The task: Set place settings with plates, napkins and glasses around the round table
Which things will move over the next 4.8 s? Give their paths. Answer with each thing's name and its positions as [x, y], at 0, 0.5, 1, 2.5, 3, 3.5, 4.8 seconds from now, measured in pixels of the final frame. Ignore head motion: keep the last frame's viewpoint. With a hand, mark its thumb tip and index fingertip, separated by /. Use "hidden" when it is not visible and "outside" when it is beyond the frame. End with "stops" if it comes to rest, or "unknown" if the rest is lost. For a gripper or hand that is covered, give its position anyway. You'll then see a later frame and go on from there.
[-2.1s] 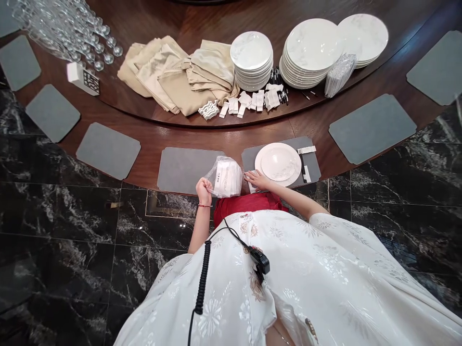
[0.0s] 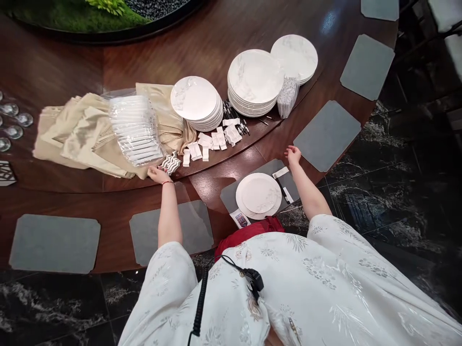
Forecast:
clear plastic bag of wrapped towelettes: [135, 128] [135, 128] [135, 128] [135, 128] [141, 120] [141, 126] [141, 126]
beige cloth napkin: hidden hidden hidden [109, 143] [41, 155] outside outside
left hand: [150, 167]/[153, 165] [193, 203]/[192, 201] unknown
right hand: [288, 149]/[288, 146] [301, 168]/[301, 166] [304, 185]/[304, 184] [198, 186]/[201, 182] [156, 150]/[149, 141] [94, 196]/[82, 169] outside

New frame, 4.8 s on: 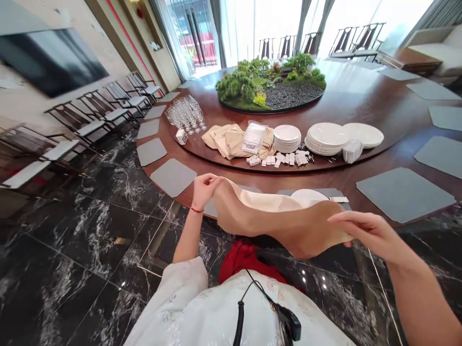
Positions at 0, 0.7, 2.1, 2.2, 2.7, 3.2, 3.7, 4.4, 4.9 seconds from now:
beige cloth napkin: [274, 219] [259, 212] [220, 165] [227, 166] [248, 151] [238, 186] [233, 192] [240, 195] [242, 195]
left hand: [225, 178]/[220, 183] [257, 190]/[267, 190] [193, 137]/[194, 141] [208, 137]/[205, 141] [227, 133]/[220, 136] [219, 157]/[216, 156] [231, 165]/[223, 169] [234, 169]/[229, 174] unknown
right hand: [337, 223]/[326, 220] [258, 193]/[262, 198] [237, 154]/[248, 151] [247, 149]/[255, 146] [268, 146]/[274, 149] [249, 174]/[254, 169] [248, 178]/[245, 178] [266, 184]/[267, 186] unknown

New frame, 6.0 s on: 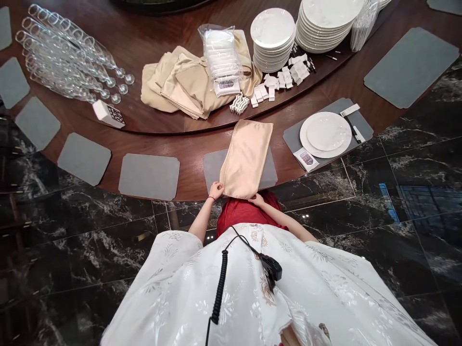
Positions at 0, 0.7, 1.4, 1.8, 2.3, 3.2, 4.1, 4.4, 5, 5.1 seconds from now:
beige cloth napkin: [246, 160] [245, 159] [243, 160] [244, 160] [243, 158] [244, 162] [246, 170] [246, 172] [244, 180] [244, 180]
left hand: [223, 189]/[223, 190] [223, 186]/[218, 190] [221, 193]/[225, 189] [222, 191]/[224, 191] [222, 185]/[219, 189] [225, 185]/[222, 183] [230, 177]/[227, 179] [228, 180]/[225, 180] [228, 192]/[227, 190] [227, 191]/[227, 189]
right hand: [248, 200]/[250, 196] [249, 200]/[250, 197] [245, 206]/[237, 197] [247, 200]/[237, 196] [249, 198]/[242, 193] unknown

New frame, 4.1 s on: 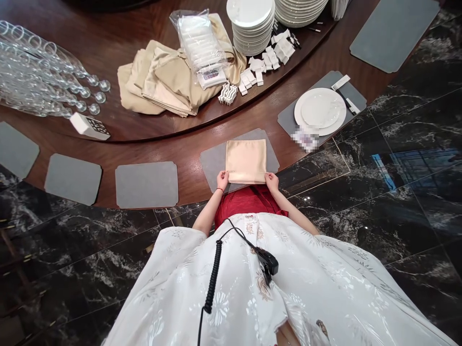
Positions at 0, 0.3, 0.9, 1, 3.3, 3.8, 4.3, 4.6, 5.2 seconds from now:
beige cloth napkin: [246, 161] [246, 163] [245, 172] [246, 172] [274, 187] [264, 179] [249, 169] [249, 170] [244, 170]
left hand: [230, 172]/[228, 174] [229, 175]/[225, 176] [231, 187]/[229, 185] [230, 186]/[229, 184] [266, 184]/[270, 177] [251, 172]/[253, 170] [242, 167]/[240, 166] [245, 172]/[246, 169] [247, 170]/[247, 168]
right hand: [266, 174]/[265, 176] [261, 180]/[263, 179] [260, 187]/[262, 185] [261, 187]/[262, 184] unknown

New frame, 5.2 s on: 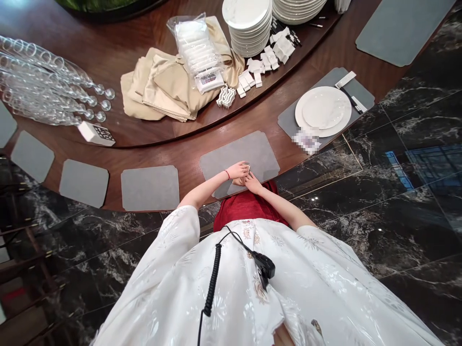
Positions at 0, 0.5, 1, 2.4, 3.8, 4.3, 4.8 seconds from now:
beige cloth napkin: [242, 175] [251, 177] [271, 171] [330, 103] [326, 107] stops
left hand: [247, 173]/[247, 171] [245, 175]/[246, 171] [265, 178]/[263, 176] [324, 101]/[319, 107] unknown
right hand: [244, 183]/[238, 180] [254, 181]/[256, 179] [271, 172]/[272, 162] [320, 115]/[317, 116] [237, 172]/[236, 172] [199, 166]/[201, 165] [117, 173]/[124, 171]

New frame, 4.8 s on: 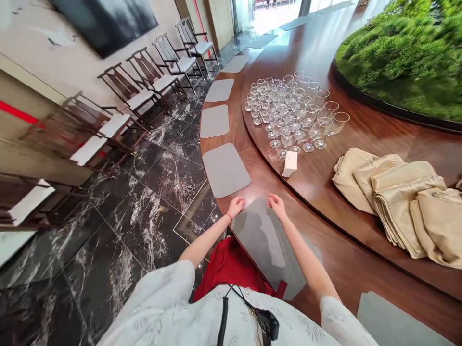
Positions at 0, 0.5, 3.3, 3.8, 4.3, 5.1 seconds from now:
stemmed wine glass: hidden [293, 155] hidden outside outside outside
left hand: [244, 200]/[245, 200] [252, 139]/[253, 135] outside outside outside unknown
right hand: [271, 196]/[270, 194] [277, 157]/[293, 160] unknown

